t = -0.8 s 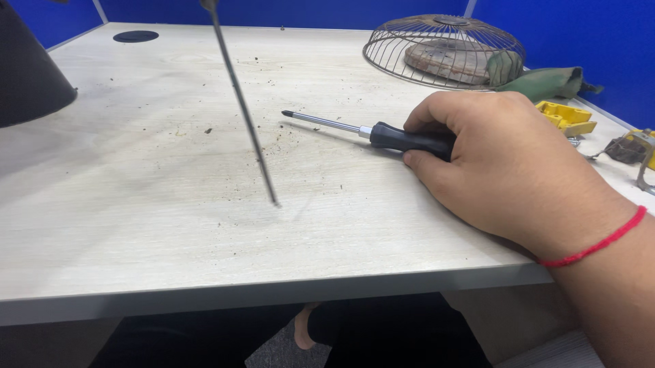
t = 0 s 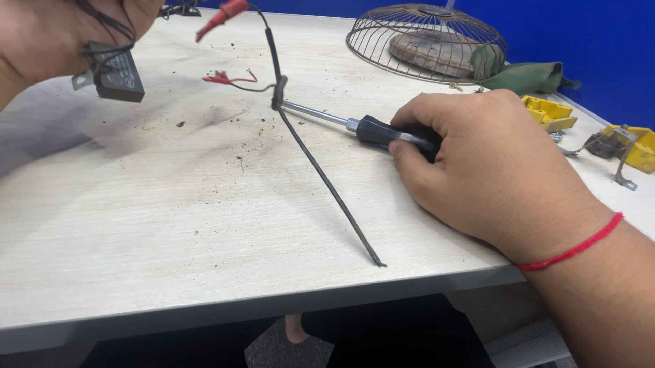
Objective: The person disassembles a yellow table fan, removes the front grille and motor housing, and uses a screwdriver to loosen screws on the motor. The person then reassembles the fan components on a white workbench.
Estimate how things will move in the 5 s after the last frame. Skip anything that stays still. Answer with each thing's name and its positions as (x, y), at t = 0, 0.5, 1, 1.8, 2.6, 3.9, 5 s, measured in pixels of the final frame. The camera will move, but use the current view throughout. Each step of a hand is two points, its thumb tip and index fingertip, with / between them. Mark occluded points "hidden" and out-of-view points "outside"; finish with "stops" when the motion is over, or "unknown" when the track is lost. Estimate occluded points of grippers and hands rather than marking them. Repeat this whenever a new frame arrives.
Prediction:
yellow fan with brass motor, rear grille and wires: hidden (161, 7) (234, 22) (263, 17) (258, 39) outside outside
right hand: (399, 147)/(397, 135) (464, 106)/(456, 98) (522, 99)/(514, 82) (429, 51)/(425, 36) (427, 90)/(418, 67) unknown

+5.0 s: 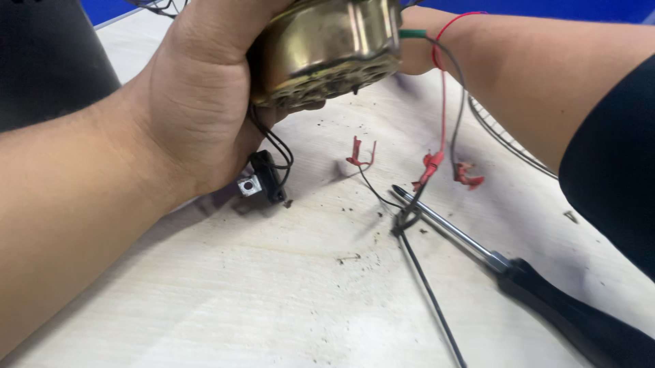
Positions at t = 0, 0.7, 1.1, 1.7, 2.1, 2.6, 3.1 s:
yellow fan with brass motor, rear grille and wires: (322, 36) (337, 27) (345, 55) (350, 56) (347, 57) (342, 57) (340, 56)
left hand: outside/(357, 9) (370, 23)/(366, 21) (365, 48)/(372, 48) (356, 44)/(373, 55) (348, 48)/(362, 54) (345, 53)/(357, 54) (346, 53)/(355, 54)
right hand: (401, 61)/(391, 59) outside outside outside outside outside outside

